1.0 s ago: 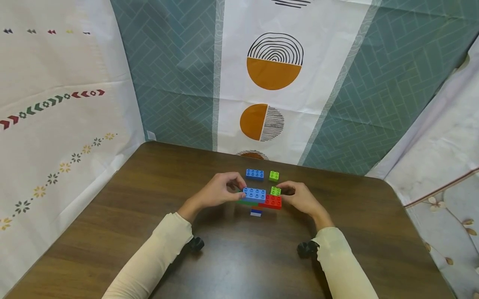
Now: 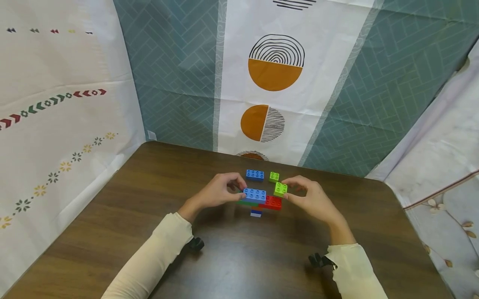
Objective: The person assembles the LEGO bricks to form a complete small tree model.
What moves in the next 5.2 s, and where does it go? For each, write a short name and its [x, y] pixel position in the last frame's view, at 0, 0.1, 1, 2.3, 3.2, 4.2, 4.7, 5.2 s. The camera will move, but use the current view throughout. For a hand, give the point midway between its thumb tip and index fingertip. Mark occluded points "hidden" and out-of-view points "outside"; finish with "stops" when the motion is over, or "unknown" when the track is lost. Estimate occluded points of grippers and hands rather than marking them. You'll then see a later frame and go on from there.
small lime green square brick: [281, 189] [279, 191] [272, 197] [274, 199] stops
left hand: [243, 193] [243, 194] [243, 194] [245, 194] [242, 164] [247, 173] stops
right hand: [281, 190] [279, 192] [270, 197] [272, 200] [275, 202] stops

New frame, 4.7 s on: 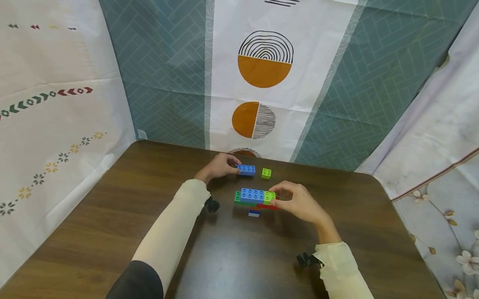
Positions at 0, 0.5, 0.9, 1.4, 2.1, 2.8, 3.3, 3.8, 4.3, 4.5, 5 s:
light blue rectangular brick: [246, 169] [251, 167] [255, 181] [255, 188] [257, 189] [257, 189] [256, 190] [256, 190] [257, 190] [256, 190] [249, 191]
left hand: [239, 169] [241, 168] [244, 180] [245, 188] [246, 189] [247, 189] [246, 189] [246, 190] [246, 190] [246, 190] [239, 190]
right hand: [268, 198] [267, 198] [266, 196] [265, 195] [263, 191] [263, 190] [262, 190] [262, 191] [262, 191] [262, 191] [268, 175]

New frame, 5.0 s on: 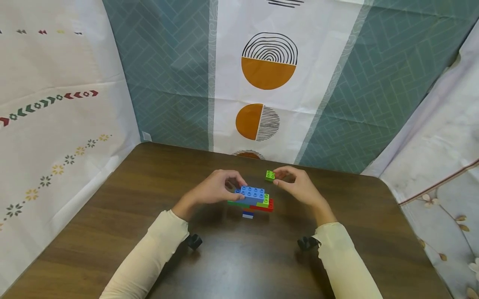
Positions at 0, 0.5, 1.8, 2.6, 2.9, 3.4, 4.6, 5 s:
small lime green square brick: [270, 175] [270, 175] [269, 166] [261, 182] [259, 184] [258, 184] [258, 185] [259, 180]
left hand: [242, 193] [241, 194] [245, 194] [249, 188] [249, 188] [250, 188] [256, 185] [254, 179]
right hand: [272, 177] [275, 170] [270, 167] [263, 183] [260, 186] [259, 186] [258, 186] [262, 182]

